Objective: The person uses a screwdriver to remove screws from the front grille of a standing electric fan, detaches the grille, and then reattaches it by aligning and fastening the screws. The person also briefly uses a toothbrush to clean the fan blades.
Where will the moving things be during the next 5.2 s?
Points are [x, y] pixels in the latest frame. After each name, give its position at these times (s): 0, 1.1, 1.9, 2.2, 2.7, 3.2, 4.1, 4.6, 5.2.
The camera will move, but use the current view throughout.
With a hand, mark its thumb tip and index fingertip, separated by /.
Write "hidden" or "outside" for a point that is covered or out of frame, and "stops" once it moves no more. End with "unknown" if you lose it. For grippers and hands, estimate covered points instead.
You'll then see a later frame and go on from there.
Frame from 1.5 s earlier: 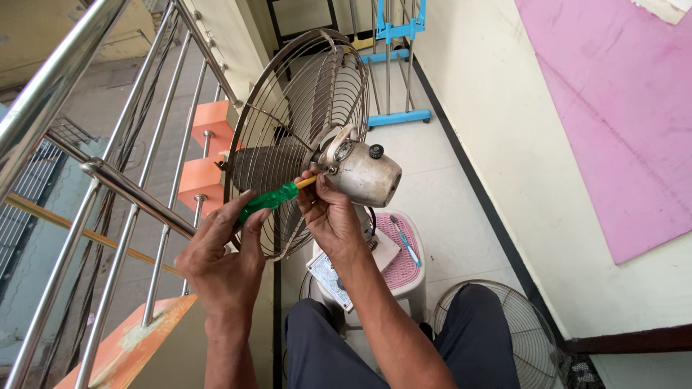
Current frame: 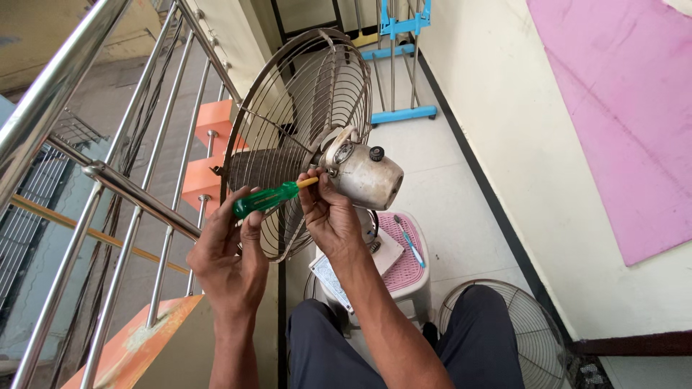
green-handled screwdriver: [276, 196] [282, 200] [280, 190] [288, 189] [288, 186] [290, 190] [293, 183] [290, 178] [284, 184]
left hand: [257, 212]/[243, 189] [252, 210]/[251, 187] [218, 214]/[247, 211] [203, 205]/[249, 212] [211, 183]/[244, 203] [213, 192]/[253, 217] [232, 174]/[249, 209] [218, 159]/[263, 190] [205, 175]/[243, 202]
right hand: [325, 176]/[320, 170] [324, 177]/[318, 170] [343, 205]/[387, 161] stops

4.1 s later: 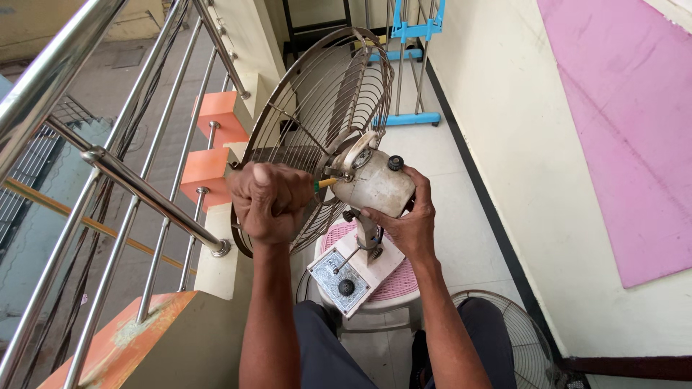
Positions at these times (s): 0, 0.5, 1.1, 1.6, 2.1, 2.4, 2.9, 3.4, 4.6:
left hand: [256, 173]/[266, 209] [241, 155]/[282, 191] [225, 171]/[260, 201] [234, 169]/[265, 206] [250, 172]/[270, 213] [269, 183]/[289, 212] [246, 175]/[286, 206] [224, 191]/[263, 222] [241, 201]/[280, 225]

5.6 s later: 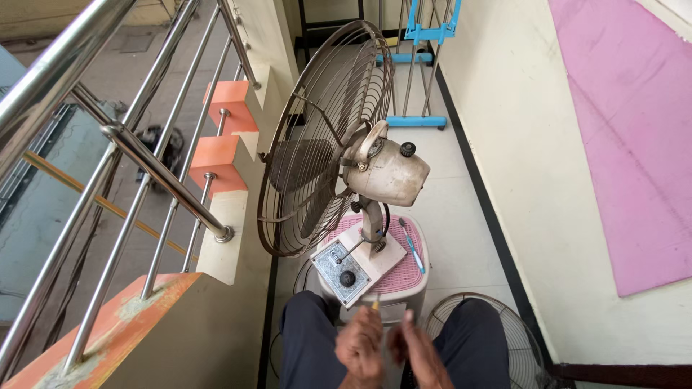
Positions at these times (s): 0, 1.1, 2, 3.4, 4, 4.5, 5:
green-handled screwdriver: [374, 310] [454, 316] [394, 273] [433, 246] [406, 243] [396, 254] [396, 254]
metal electric table fan: [351, 162] [354, 165] [366, 177] [367, 182] [350, 176] [351, 169] [351, 169]
left hand: [368, 327]/[376, 348] [404, 297]/[401, 286] [325, 239]/[322, 241] [343, 268]/[340, 269] [346, 267]/[343, 274] [412, 300]/[410, 288] [565, 345]/[568, 319]
right hand: [411, 308]/[393, 332] [447, 306]/[447, 323] [385, 265]/[389, 274] [426, 249]/[432, 244] [410, 249]/[413, 237] [557, 297]/[554, 276] [555, 344]/[522, 314]

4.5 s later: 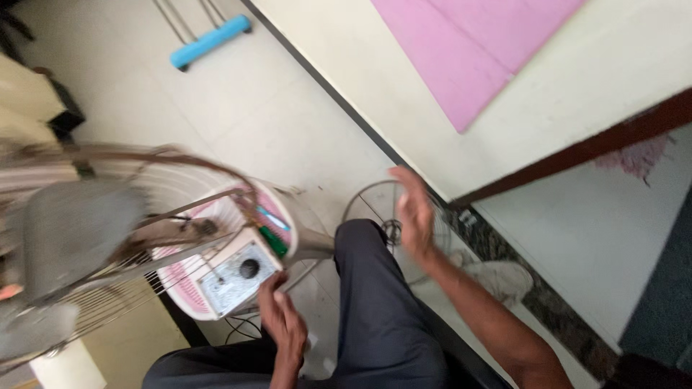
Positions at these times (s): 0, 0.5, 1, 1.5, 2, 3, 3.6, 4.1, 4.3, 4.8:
round wire front fan grille: [394, 231] [394, 231] [401, 218] [383, 222] [428, 209] [401, 269] [293, 304] [230, 341] [226, 341] [191, 331]
left hand: [279, 291]/[281, 271] [421, 250]/[418, 217] [267, 328]/[266, 321] [286, 345]/[278, 332] [359, 339]/[357, 323] outside outside outside outside outside
right hand: [404, 197]/[398, 172] [432, 231]/[393, 223] [436, 241]/[434, 250] [418, 238]/[417, 243] [462, 204]/[466, 189] [653, 267]/[633, 193] [407, 248]/[409, 214] [324, 292]/[322, 251] [324, 291]/[322, 246] [282, 284]/[289, 224]

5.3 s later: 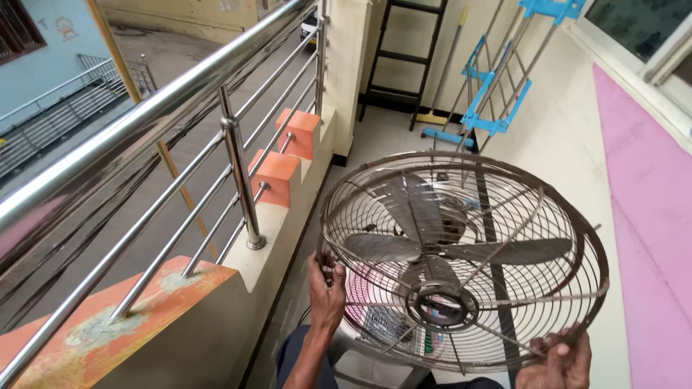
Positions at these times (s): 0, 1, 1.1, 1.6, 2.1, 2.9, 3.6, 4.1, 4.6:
round wire front fan grille: [441, 306] [435, 293] [432, 287] [425, 281] [429, 278] [415, 274] [409, 267] [409, 263] [416, 268]
left hand: [341, 262]/[325, 248] [338, 246]/[310, 227] [339, 241]/[312, 220] [342, 227]/[323, 198] [340, 226]/[323, 205] [331, 234]/[310, 218] [325, 231]/[302, 216] [324, 231]/[301, 214] [329, 238]/[310, 219]
right hand: [561, 337]/[571, 324] [571, 324]/[582, 324] [568, 322]/[569, 326] [570, 322]/[569, 323] [570, 320]/[566, 319] [538, 299]/[555, 288] [525, 282]/[549, 266] [523, 275]/[529, 258] [528, 283]/[534, 257]

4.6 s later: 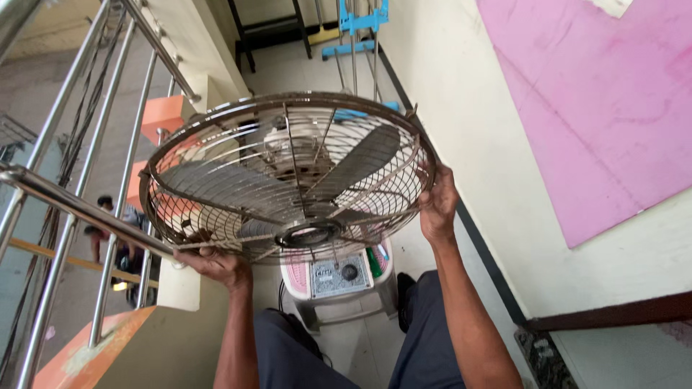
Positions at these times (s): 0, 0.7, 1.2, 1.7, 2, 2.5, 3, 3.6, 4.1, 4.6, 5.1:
metal electric table fan: [297, 178] [297, 178] [297, 178] [283, 194] [286, 198] [319, 181] [312, 191] stops
round wire front fan grille: [308, 233] [321, 233] [334, 222] [343, 216] [343, 224] [358, 227] [334, 241] [329, 245] [324, 244] [320, 239] [336, 234]
left hand: [201, 247]/[178, 233] [207, 252]/[175, 250] [216, 255]/[181, 213] [218, 263]/[198, 247] [217, 268]/[191, 252] [244, 254]/[238, 218] [229, 263]/[224, 239] [283, 186]/[251, 142] [379, 104]/[371, 104] [372, 170]/[348, 109] [383, 162]/[362, 106]
right hand: [421, 196]/[427, 161] [442, 192]/[423, 174] [467, 180]/[449, 154] [449, 168]/[423, 150] [456, 173]/[429, 152] [471, 184]/[443, 157] [447, 185]/[425, 173] [445, 191]/[420, 183] [431, 192]/[410, 186] [430, 190]/[409, 179] [441, 178]/[451, 137]

